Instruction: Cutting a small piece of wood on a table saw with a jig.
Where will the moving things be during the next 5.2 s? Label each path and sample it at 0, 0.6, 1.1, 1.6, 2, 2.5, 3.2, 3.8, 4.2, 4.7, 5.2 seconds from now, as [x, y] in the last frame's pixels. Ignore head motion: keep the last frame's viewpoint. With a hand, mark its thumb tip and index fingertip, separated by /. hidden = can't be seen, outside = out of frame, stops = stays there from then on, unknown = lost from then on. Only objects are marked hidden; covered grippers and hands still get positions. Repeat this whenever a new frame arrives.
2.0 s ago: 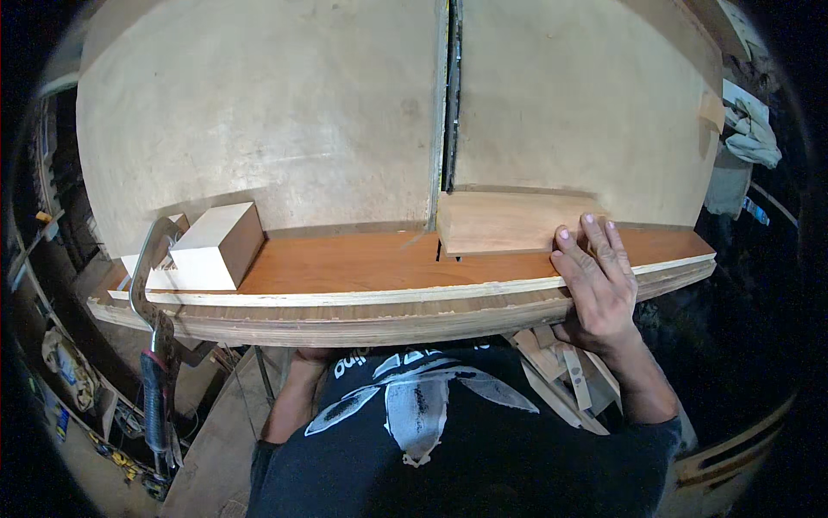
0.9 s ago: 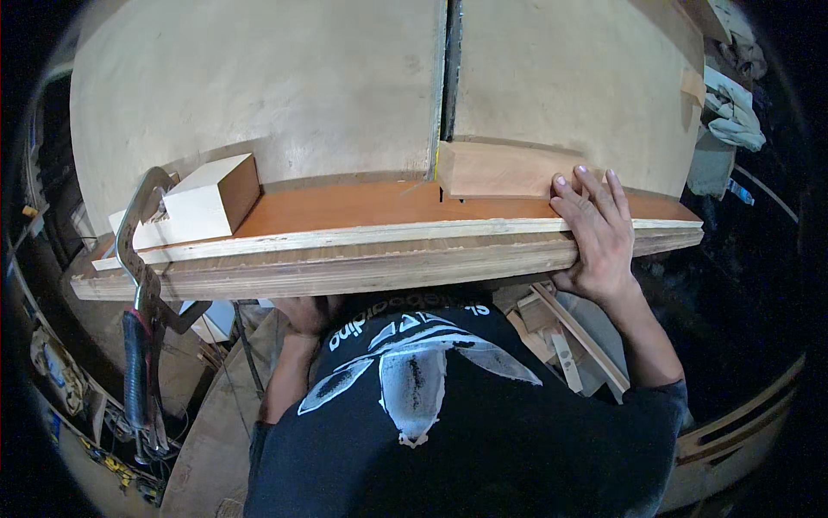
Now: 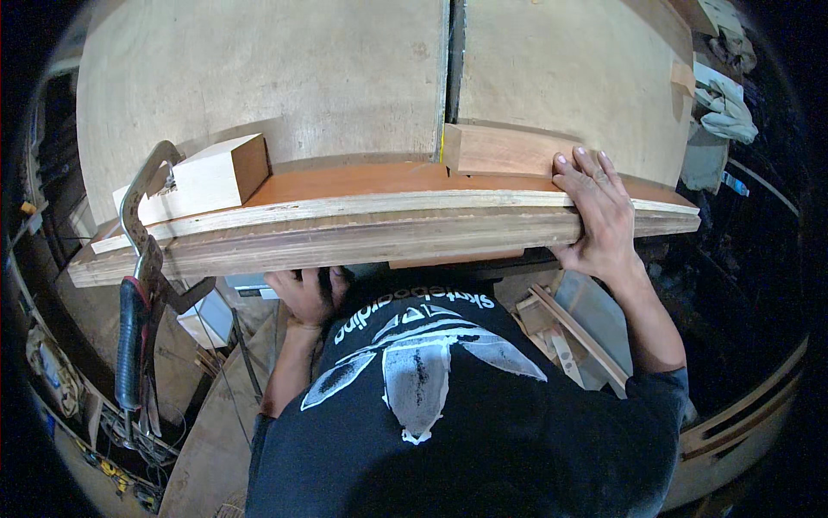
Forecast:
reddish wooden block: [512, 152] [515, 150] [514, 141] [519, 149] [535, 143] [534, 146] [533, 144] [521, 132] [518, 123] [519, 127] [523, 132]
plywood crosscut sled with clamped stop block: [427, 88] [426, 86] [438, 130] [466, 136] [480, 120] [478, 126] [477, 122] [434, 56] [437, 42] [436, 28] [444, 26]
left hand: [334, 263]/[314, 247] [336, 263]/[319, 251] [326, 260]/[318, 255] [302, 274]/[303, 263] [291, 213]/[316, 192] [282, 218]/[306, 200] [188, 295]/[167, 292] [132, 227]/[116, 205] [131, 219]/[115, 202] [127, 214]/[110, 195] [115, 205]/[107, 184]
right hand: [554, 227]/[562, 178] [558, 227]/[562, 175] [542, 219]/[556, 162] [548, 220]/[564, 166] [546, 211]/[560, 157] [547, 209]/[563, 157] [550, 214]/[565, 159] [544, 203]/[560, 148] [542, 192]/[556, 140] stops

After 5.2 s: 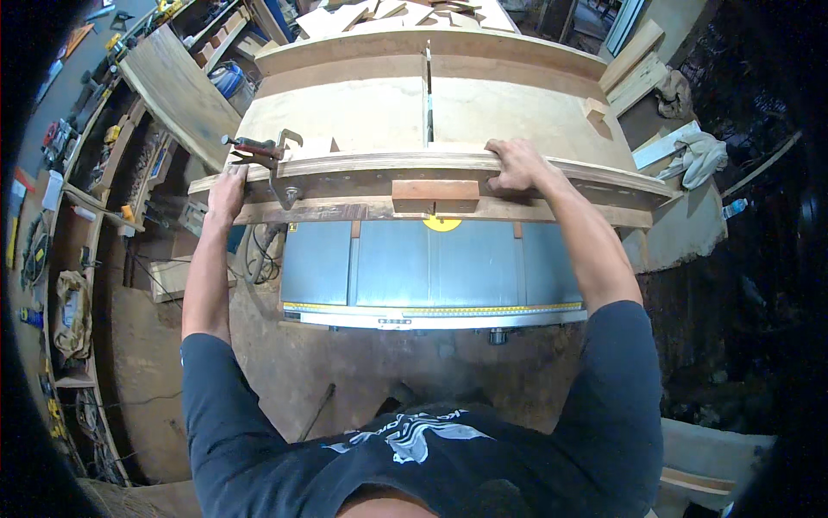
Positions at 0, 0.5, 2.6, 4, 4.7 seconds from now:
reddish wooden block: [466, 146] [469, 147] [463, 159] [519, 155] [511, 156]
plywood crosscut sled with clamped stop block: [420, 118] [428, 114] [425, 129] stops
left hand: [240, 183]/[244, 169] [242, 213]/[225, 197] [387, 420]/[394, 434] [447, 169]/[435, 133] [424, 162]/[419, 159]
right hand: [496, 180]/[491, 151] [495, 181]/[491, 151] [501, 195]/[497, 168] [556, 170]/[551, 129] [554, 178]/[548, 135]

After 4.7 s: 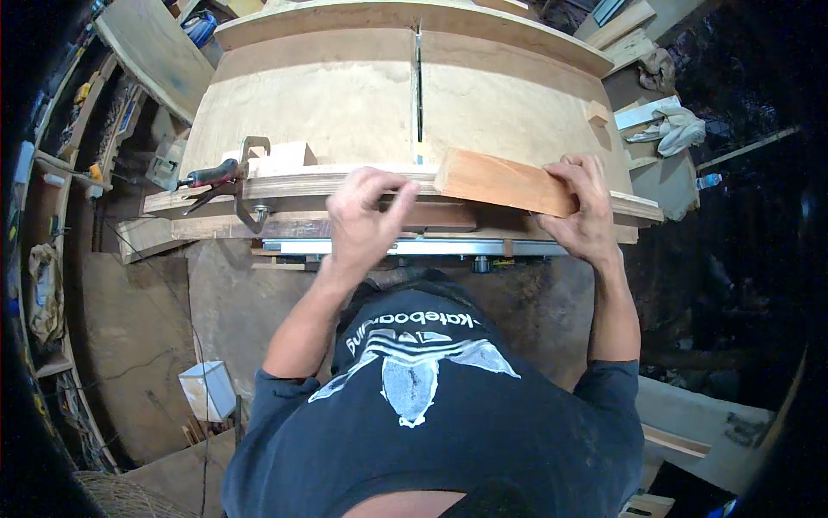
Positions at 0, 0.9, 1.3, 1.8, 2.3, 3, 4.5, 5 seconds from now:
reddish wooden block: [506, 183] [526, 150] [518, 138] [490, 133] [516, 143] [496, 133] [474, 137] [475, 139]
left hand: [410, 187]/[404, 183] [420, 170]/[399, 166] [377, 145]/[365, 163] [354, 246]/[331, 221] [517, 171]/[503, 132] [485, 151]/[483, 119] [443, 140]/[437, 137] [440, 141]/[439, 131]
right hand: [548, 212]/[552, 170] [549, 174]/[556, 140] [539, 157]/[547, 128] [510, 149]/[518, 118] [496, 157]/[502, 119] [495, 152]/[497, 119] [492, 166]/[494, 130] [494, 164]/[496, 131]

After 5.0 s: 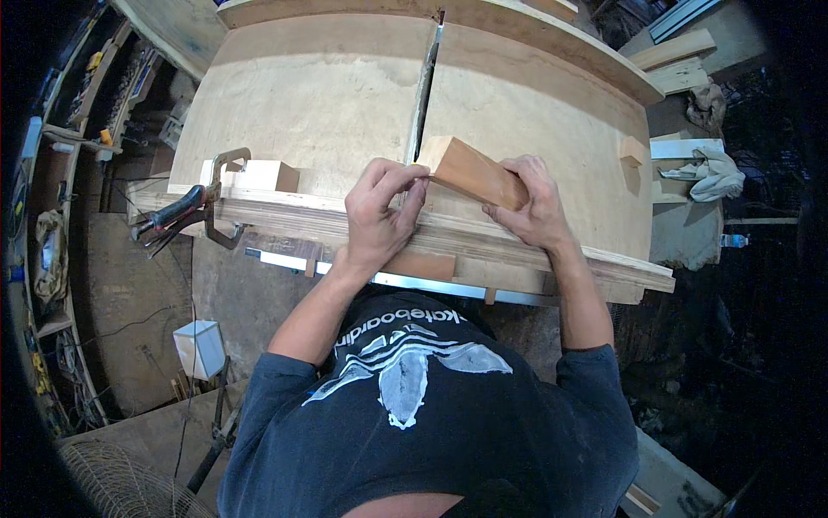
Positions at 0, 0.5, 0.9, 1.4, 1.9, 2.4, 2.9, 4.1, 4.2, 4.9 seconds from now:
left hand: [424, 182]/[422, 172] [418, 178]/[406, 173] [420, 180]/[407, 171] [423, 184]/[408, 167] [419, 184]/[399, 155] [424, 186]/[400, 155] [417, 184]/[398, 154] [427, 190]/[399, 150] [427, 191]/[398, 149] [428, 188]/[413, 149]

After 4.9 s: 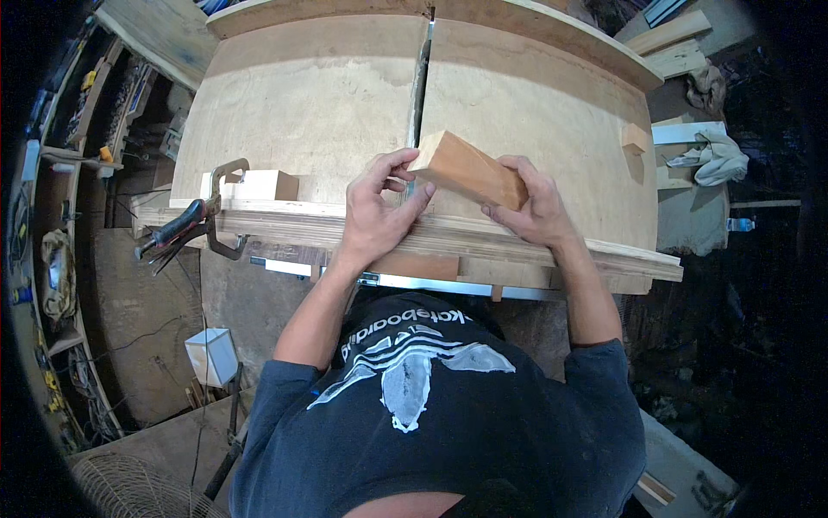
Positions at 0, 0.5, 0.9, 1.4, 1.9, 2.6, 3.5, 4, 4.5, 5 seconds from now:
reddish wooden block: [471, 170] [512, 150] [534, 145] [527, 161] [512, 166] [514, 167] [501, 157] [489, 154] [499, 124] [492, 112]
left hand: [427, 189]/[410, 150] [417, 177]/[413, 155] [420, 177]/[416, 159] [423, 180]/[419, 163] [422, 180]/[420, 163] [422, 178]/[419, 162] [420, 178]/[416, 162] [421, 179]/[417, 161] [419, 176]/[415, 160] [396, 167]/[397, 157]
right hand: [492, 207]/[499, 166] [518, 163]/[521, 145] [556, 142]/[525, 144] [521, 162]/[542, 158] [512, 158]/[534, 153] [511, 135]/[523, 121] [503, 167]/[494, 130] [515, 178]/[506, 143] [528, 115]/[516, 62] [504, 104]/[515, 52]

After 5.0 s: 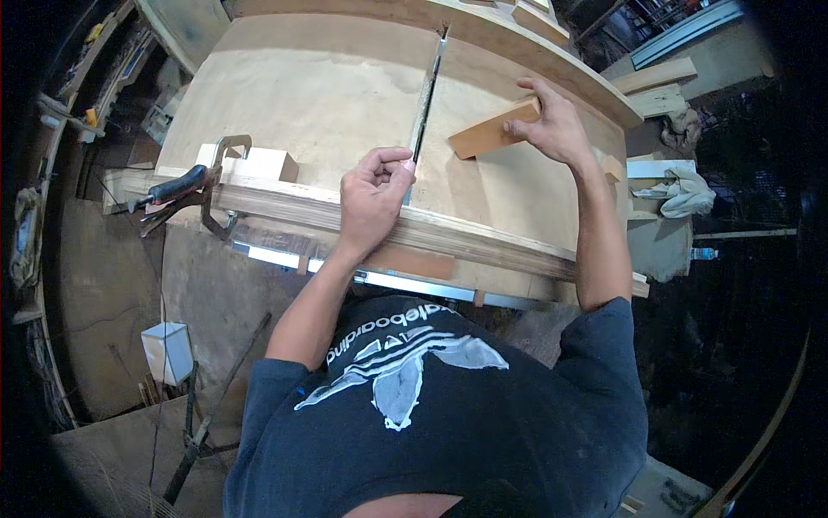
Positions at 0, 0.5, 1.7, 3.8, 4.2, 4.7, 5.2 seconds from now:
reddish wooden block: [495, 131] [521, 162] [512, 162] [455, 213] [457, 223] [453, 203] [451, 203]
plywood crosscut sled with clamped stop block: [411, 128] [411, 128] [411, 128] [403, 140] [403, 144] [393, 146] [395, 151]
left hand: [410, 165]/[409, 157] [408, 170]/[406, 159] [414, 172]/[413, 163] [290, 211]/[281, 191] [312, 210]/[304, 193] [312, 194]/[305, 174] [324, 192]/[309, 171]
right hand: [508, 125]/[524, 81] [546, 191]/[552, 173] [523, 192]/[534, 168] [488, 279]/[477, 210] [502, 281]/[475, 218] [502, 261]/[472, 197] [504, 264]/[470, 197]

